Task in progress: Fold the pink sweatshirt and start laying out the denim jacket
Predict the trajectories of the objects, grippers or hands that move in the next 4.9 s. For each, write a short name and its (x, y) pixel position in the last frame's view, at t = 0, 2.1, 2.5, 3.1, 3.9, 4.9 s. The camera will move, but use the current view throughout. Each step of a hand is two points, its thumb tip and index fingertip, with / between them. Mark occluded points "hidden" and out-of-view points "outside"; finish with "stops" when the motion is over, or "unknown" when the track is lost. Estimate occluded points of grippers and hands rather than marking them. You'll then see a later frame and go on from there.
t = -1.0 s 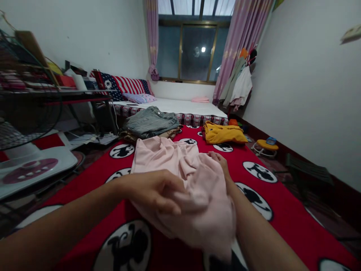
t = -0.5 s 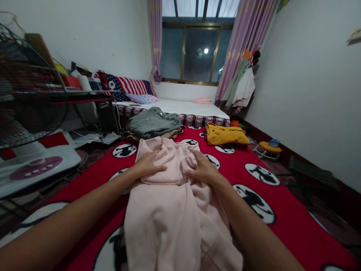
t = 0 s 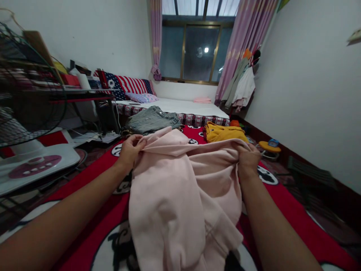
pink sweatshirt: (183, 192) (180, 184) (183, 190) (184, 194) (192, 164) (191, 177)
left hand: (149, 141)/(146, 140) (130, 129)/(130, 131) (170, 155)/(167, 146) (178, 175)/(182, 174) (183, 120)/(186, 104) (143, 152)/(144, 155)
right hand: (232, 143)/(235, 143) (248, 133)/(254, 125) (215, 170)/(224, 148) (217, 168)/(219, 159) (235, 121)/(246, 110) (244, 201)/(238, 192)

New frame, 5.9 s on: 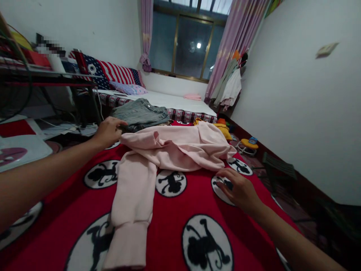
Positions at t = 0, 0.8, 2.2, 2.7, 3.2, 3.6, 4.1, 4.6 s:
pink sweatshirt: (172, 151) (172, 149) (184, 184) (183, 184) (177, 181) (175, 177) (181, 174) (179, 169)
left hand: (124, 128)/(128, 126) (97, 159)/(101, 158) (169, 175)/(173, 170) (174, 159)/(174, 157) (150, 143)/(149, 140) (141, 113)/(139, 113) (177, 148)/(178, 143) (178, 149)/(178, 146)
right hand: (218, 181)/(216, 176) (217, 177)/(215, 166) (233, 168)/(232, 166) (223, 158)/(222, 156) (208, 153)/(206, 152) (200, 156)/(199, 153) (200, 156)/(200, 156) unknown

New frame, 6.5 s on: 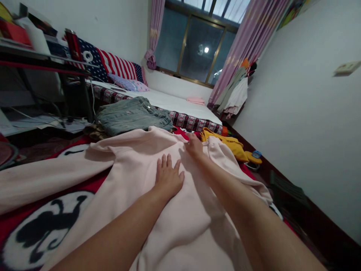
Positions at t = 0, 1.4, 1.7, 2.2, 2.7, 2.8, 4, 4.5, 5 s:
pink sweatshirt: (178, 199) hidden (186, 213) (189, 217) (184, 217) (184, 219) hidden (191, 245) (197, 252)

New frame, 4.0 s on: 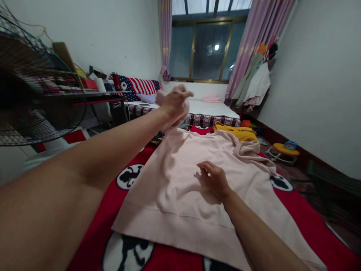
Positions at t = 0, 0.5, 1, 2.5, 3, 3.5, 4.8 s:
pink sweatshirt: hidden (204, 192) (206, 192) (214, 173) (204, 169) (206, 171) (222, 191)
right hand: (202, 169)/(196, 167) (201, 169)/(197, 162) (213, 142)/(213, 140) (192, 137)/(189, 128) unknown

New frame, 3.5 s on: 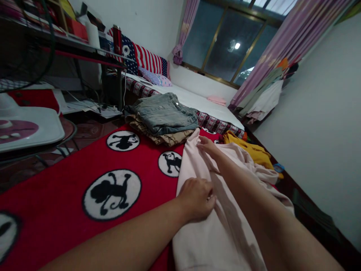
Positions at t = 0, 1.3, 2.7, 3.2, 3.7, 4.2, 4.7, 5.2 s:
pink sweatshirt: (220, 202) outside (223, 220) (224, 217) (221, 202) (221, 199) (218, 211) (224, 223)
left hand: (214, 197)/(211, 196) outside (202, 179)/(198, 163) (203, 179)/(199, 164) stops

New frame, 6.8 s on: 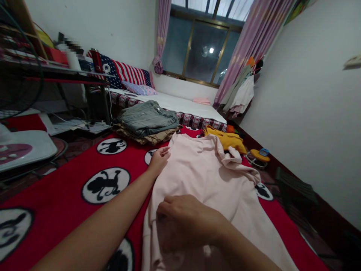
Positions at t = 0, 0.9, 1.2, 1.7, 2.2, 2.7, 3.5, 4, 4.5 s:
pink sweatshirt: (206, 192) (209, 184) (210, 186) (209, 198) (216, 203) (217, 200) (200, 194) (200, 197) (205, 197)
left hand: (171, 154)/(170, 148) (179, 147)/(178, 139) (185, 141)/(187, 132) (182, 171)/(190, 169) (187, 218)/(199, 224) (162, 239)/(181, 222) (188, 160)/(188, 152) (187, 160)/(187, 153) (192, 153)/(192, 141)
right hand: (164, 242)/(159, 222) (177, 182)/(175, 172) (178, 181)/(176, 169) (200, 160)/(197, 159) (206, 158)/(205, 159) (191, 169)/(188, 167) (243, 159)/(245, 150) (249, 164)/(246, 164) (255, 146)/(247, 142)

